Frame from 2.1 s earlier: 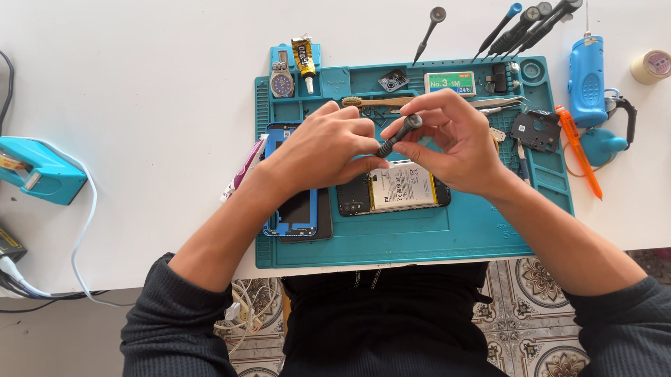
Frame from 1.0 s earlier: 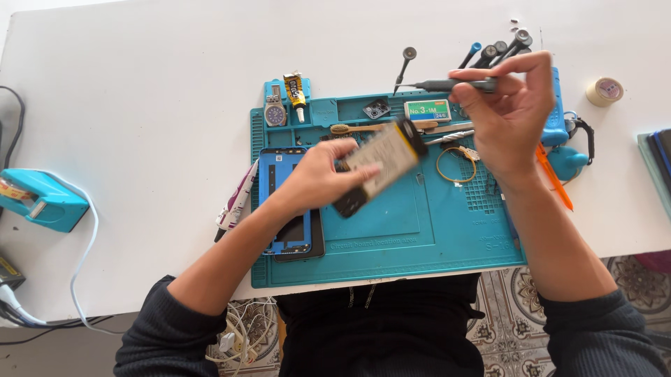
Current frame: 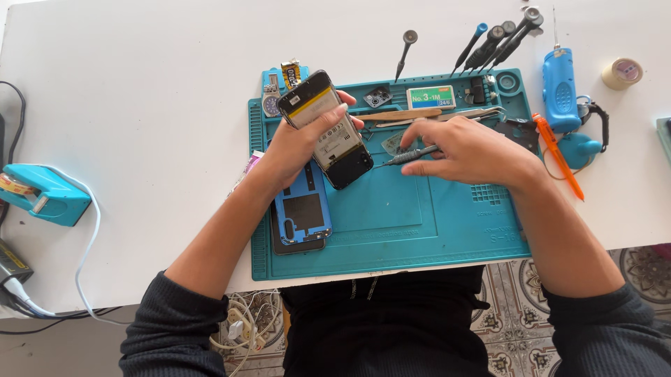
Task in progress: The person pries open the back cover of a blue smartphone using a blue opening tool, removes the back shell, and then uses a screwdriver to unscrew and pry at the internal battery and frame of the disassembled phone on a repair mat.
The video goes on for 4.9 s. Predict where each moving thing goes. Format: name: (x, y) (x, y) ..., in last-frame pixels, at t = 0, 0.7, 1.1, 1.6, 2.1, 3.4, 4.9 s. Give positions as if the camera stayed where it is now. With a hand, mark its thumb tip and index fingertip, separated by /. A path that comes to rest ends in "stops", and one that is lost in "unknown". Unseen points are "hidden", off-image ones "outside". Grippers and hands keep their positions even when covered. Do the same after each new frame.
opened smartphone with exposed battery: (325, 130) (325, 127) (313, 128) (316, 129) (318, 127) (318, 141) (315, 141)
dark grey precision screwdriver: (417, 154) (385, 199) (341, 227) (392, 156) (404, 154) (404, 166) (401, 165)
left hand: (344, 111)/(352, 103) (342, 105)/(352, 102) (329, 104)/(340, 102) (332, 136)/(340, 104) (329, 128)/(340, 104) (344, 136)/(336, 108) (342, 141)/(336, 116)
right hand: (408, 166)/(412, 146) (387, 213)/(388, 209) (346, 239)/(349, 232) (389, 178)/(392, 173) (394, 162)/(402, 158) (392, 175)/(395, 157) (393, 177)/(391, 164)

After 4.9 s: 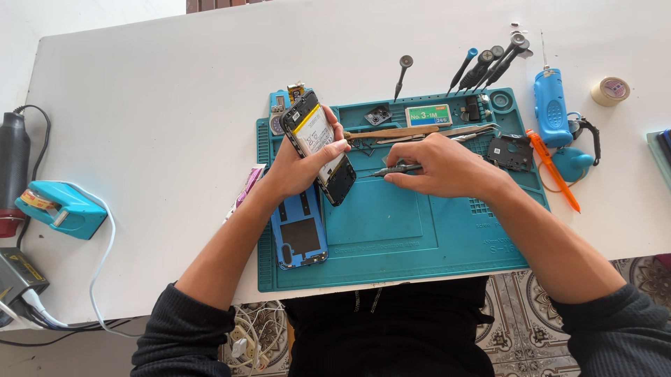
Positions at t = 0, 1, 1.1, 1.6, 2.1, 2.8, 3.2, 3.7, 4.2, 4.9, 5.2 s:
dark grey precision screwdriver: (398, 170) (408, 192) (407, 192) (406, 187) (392, 172) (396, 157) stops
right hand: (391, 181)/(390, 170) (402, 204)/(368, 186) (401, 204)/(367, 187) (403, 197)/(376, 171) (388, 183)/(378, 168) (389, 167)/(381, 150) (384, 167)/(379, 149) (384, 167)/(379, 150) (385, 168)/(380, 151) (382, 163)/(384, 156) (381, 163)/(386, 159)

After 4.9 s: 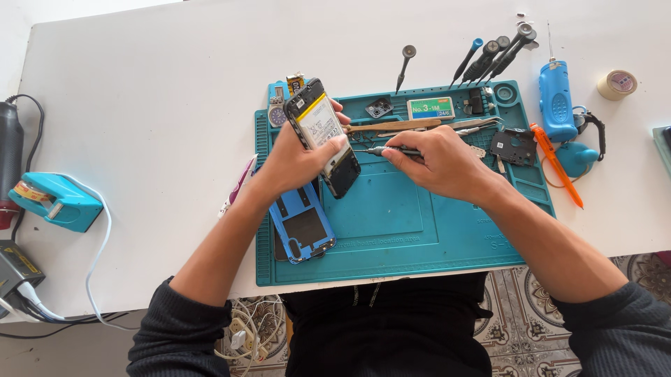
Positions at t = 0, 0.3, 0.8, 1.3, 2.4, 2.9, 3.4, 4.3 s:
dark grey precision screwdriver: (397, 152) (400, 152) (400, 151) (401, 147) (404, 147) (410, 157) (404, 168) (414, 182)
right hand: (386, 156)/(388, 149) (385, 155)/(391, 152) (387, 161)/(380, 149) (389, 154)/(388, 125) (393, 159)/(391, 138) (399, 166)/(408, 159) (396, 176)/(390, 165) (412, 194)/(369, 177)

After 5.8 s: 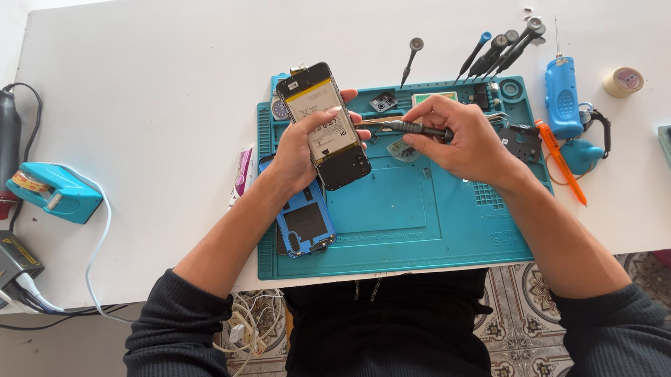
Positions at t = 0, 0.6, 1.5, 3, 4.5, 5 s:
dark grey precision screwdriver: (409, 127) (412, 135) (411, 144) (384, 175) (395, 171) (396, 169)
left hand: (334, 114)/(352, 95) (334, 109)/(355, 96) (335, 110)/(357, 96) (344, 112)/(354, 102) (340, 109)/(337, 103) (341, 108)/(338, 102)
right hand: (407, 140)/(407, 123) (406, 144)/(403, 129) (401, 155)/(400, 144) (379, 187)/(380, 174) (386, 186)/(381, 153) (388, 185)/(384, 145)

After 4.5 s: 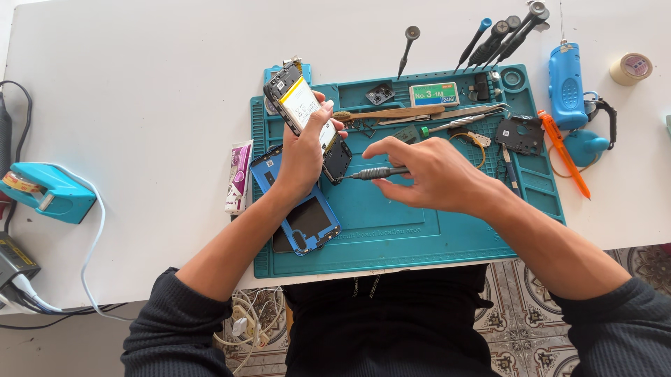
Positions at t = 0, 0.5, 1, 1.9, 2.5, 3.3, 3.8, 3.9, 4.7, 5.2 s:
dark grey precision screwdriver: (384, 172) (384, 170) (383, 170) (412, 173) (413, 183) (377, 159) (387, 142) (378, 156) (372, 172) (376, 172)
left hand: (326, 106)/(325, 99) (327, 106)/(325, 99) (328, 105)/(325, 99) (326, 108)/(323, 102) (325, 109)/(324, 101) (291, 94)/(336, 96) (250, 94)/(337, 95) (262, 96)/(336, 98) (277, 103)/(337, 103) (282, 106)/(339, 103)
right hand: (374, 187)/(369, 153) (376, 187)/(372, 144) (378, 184)/(373, 161) (408, 180)/(377, 154) (411, 192)/(363, 166) (379, 169)/(366, 149) (385, 156)/(372, 132) (378, 168)/(366, 144) (370, 185)/(361, 166) (374, 185)/(363, 165)

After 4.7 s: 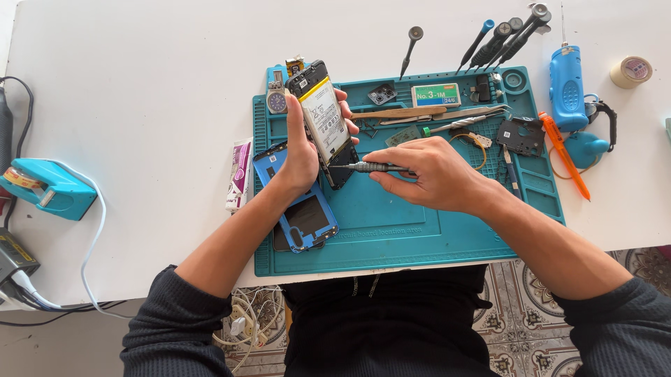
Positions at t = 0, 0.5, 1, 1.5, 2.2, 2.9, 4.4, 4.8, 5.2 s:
dark grey precision screwdriver: (377, 168) (381, 168) (380, 165) (383, 160) (390, 161) (390, 155) (412, 150) (415, 174) (417, 179)
left hand: (285, 97)/(344, 100) (290, 101)/(345, 100) (295, 105)/(345, 98) (299, 102)/(346, 96) (298, 98)/(345, 97) (299, 99)/(344, 97) (292, 99)/(342, 99) stops
right hand: (376, 180)/(367, 161) (379, 180)/(369, 160) (374, 174)/(371, 159) (374, 173)/(370, 154) (383, 175)/(373, 146) (380, 169)/(386, 140) (405, 162)/(410, 150) (420, 186)/(386, 153) (424, 194)/(379, 164)

